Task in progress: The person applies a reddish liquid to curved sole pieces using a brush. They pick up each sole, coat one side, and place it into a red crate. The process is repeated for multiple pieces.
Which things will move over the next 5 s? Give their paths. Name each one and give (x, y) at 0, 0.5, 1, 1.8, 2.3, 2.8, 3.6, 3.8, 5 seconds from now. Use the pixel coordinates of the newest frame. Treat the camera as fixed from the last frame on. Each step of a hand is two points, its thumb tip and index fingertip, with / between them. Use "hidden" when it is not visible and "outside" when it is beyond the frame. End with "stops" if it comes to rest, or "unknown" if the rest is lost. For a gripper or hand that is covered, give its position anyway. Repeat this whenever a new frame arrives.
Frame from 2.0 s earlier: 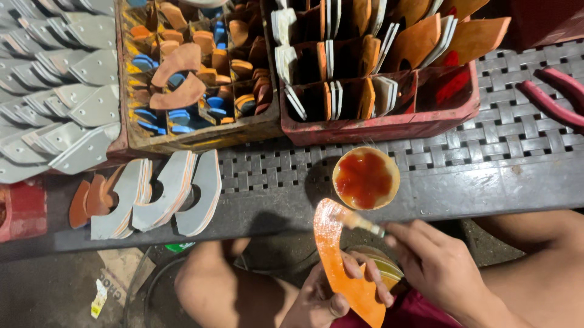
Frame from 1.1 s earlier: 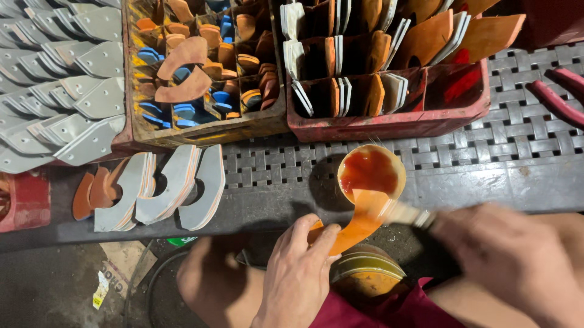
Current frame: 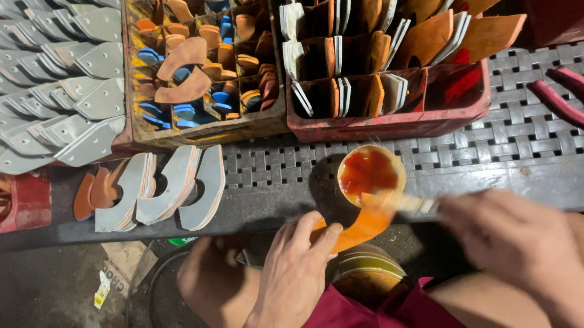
orange curved sole piece: (361, 230) (350, 224) (366, 215) (502, 114) (438, 84) (425, 94) stops
green and white toothbrush: (422, 204) (419, 197) (578, 166) outside (438, 114) (444, 124) (517, 202) (516, 204) (464, 227)
grey curved sole pieces held together: (214, 187) (214, 187) (214, 187) (214, 187) (214, 187) (214, 187) (209, 181) (208, 181) (383, 234)
left hand: (328, 254)/(336, 226) (326, 251)/(328, 219) (373, 265)/(362, 227) (409, 201)/(439, 190) (363, 225)/(383, 227) (329, 242)/(326, 225) (212, 207)/(198, 192) (211, 207)/(196, 191) (385, 257)/(380, 255)
right hand: (444, 218)/(438, 201) (442, 219)/(441, 205) (487, 213)/(489, 189) (527, 164)/(528, 125) (464, 105)/(454, 64) (443, 128)/(466, 71) (483, 189)/(509, 154) (481, 191)/(508, 155) (417, 240)/(418, 220)

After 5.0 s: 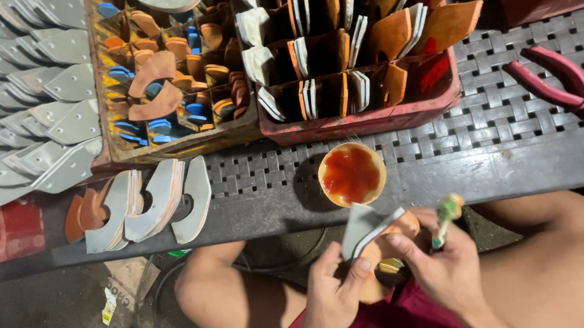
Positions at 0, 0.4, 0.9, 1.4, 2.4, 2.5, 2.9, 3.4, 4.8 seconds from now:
green and white toothbrush: (444, 221) (551, 141) (423, 208) (432, 203) (390, 174) (410, 169) (363, 222) hidden (378, 212)
grey curved sole pieces held together: (360, 235) (352, 237) (385, 237) (382, 248) (286, 238) (287, 237) (284, 237) (281, 236) (315, 239)
orange curved sole piece: (391, 244) (444, 172) (437, 158) stops
left hand: (367, 257)/(364, 254) (356, 253)/(353, 252) (378, 275)/(364, 247) (390, 277)/(371, 259) (297, 267)/(302, 274) (296, 266)/(302, 274) (293, 264)/(303, 273) (290, 258)/(303, 267) (308, 261)/(331, 273)
right hand: (398, 237)/(400, 217) (479, 160)/(484, 149) (383, 244)/(386, 199) (389, 230)/(392, 192) (407, 193)/(419, 182) (408, 198)/(416, 187) (385, 233)/(387, 223) (461, 237)/(455, 232) (397, 232)/(395, 213)

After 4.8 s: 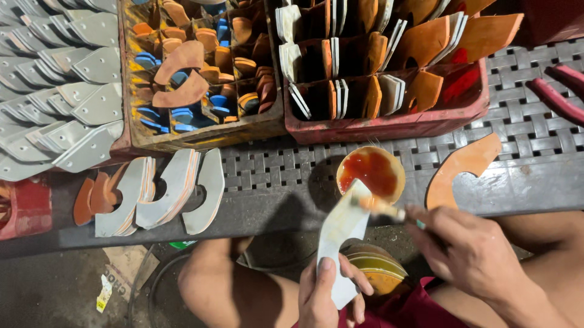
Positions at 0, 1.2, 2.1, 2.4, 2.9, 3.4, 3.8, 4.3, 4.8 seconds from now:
green and white toothbrush: (398, 213) (384, 234) (368, 257) (367, 257) (392, 206) (502, 171) (414, 203) (402, 228) (415, 186)
grey curved sole pieces held together: (335, 235) (338, 231) (334, 236) (332, 232) (331, 231) (332, 233) (358, 231) stops
left hand: (324, 258)/(346, 271) (330, 256)/(349, 265) (281, 275)/(349, 252) (282, 275)/(345, 247) (290, 270)/(341, 263) (306, 267)/(342, 266) (353, 261)/(334, 236) (352, 262)/(336, 239) (352, 261)/(339, 239)
right hand: (417, 235)/(417, 215) (405, 245)/(395, 233) (396, 265)/(384, 243) (385, 261)/(378, 240) (395, 237)/(400, 218) (494, 198)/(507, 183) (440, 229)/(439, 208) (430, 241)/(420, 218) (437, 218)/(432, 198)

